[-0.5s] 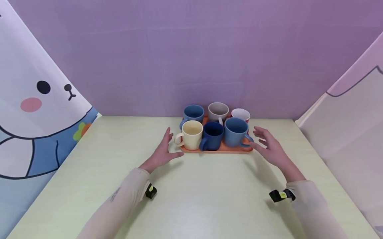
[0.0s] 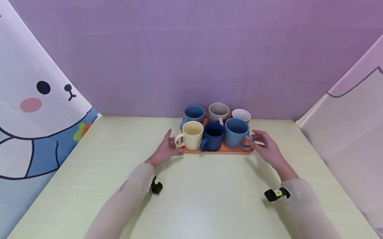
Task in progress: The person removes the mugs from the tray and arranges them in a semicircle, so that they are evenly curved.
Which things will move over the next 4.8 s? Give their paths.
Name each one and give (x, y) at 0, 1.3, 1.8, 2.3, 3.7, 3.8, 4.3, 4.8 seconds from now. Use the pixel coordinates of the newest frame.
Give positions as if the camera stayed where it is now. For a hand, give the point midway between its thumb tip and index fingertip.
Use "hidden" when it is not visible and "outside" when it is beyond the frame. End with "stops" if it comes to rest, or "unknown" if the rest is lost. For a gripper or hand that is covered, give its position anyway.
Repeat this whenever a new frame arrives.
large light blue mug: (236, 133) (236, 133) (236, 133) (236, 132) (233, 139) (231, 141) (222, 151) (218, 157)
right hand: (251, 137) (249, 139) (247, 140) (249, 140) (251, 143) (249, 144) (239, 149) (234, 152)

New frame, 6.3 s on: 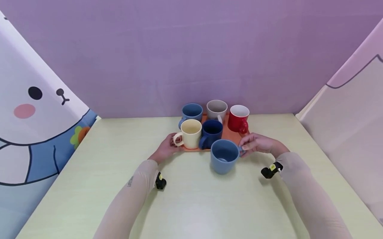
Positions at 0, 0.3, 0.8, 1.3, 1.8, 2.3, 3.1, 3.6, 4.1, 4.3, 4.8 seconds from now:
right hand: (239, 149) (239, 149) (239, 149) (238, 147) (243, 129) (249, 122) (244, 125) (244, 125) (244, 126) (244, 126) (247, 122)

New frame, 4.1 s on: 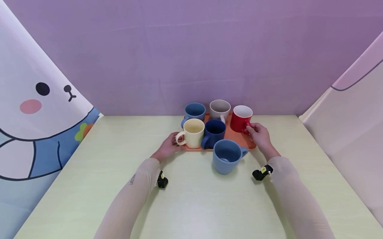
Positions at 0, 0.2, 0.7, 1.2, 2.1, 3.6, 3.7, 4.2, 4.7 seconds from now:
red mug with white interior: (241, 119) (242, 119) (243, 114) (241, 116) (247, 122) (247, 138) (245, 141) (236, 158) (232, 178)
right hand: (246, 126) (247, 126) (250, 123) (250, 125) (259, 132) (268, 151) (268, 154) (261, 168) (256, 183)

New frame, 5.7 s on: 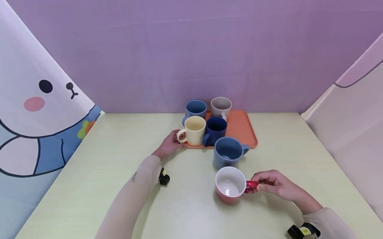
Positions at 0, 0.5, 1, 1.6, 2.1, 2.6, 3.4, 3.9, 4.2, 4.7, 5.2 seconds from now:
right hand: (253, 188) (250, 186) (248, 186) (249, 186) (249, 186) (252, 178) (250, 146) (244, 130) (240, 125) (235, 117) (229, 114)

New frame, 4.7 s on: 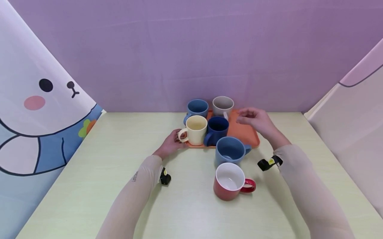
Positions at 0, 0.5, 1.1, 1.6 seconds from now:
right hand: (237, 117) (231, 113) (226, 114) (225, 115)

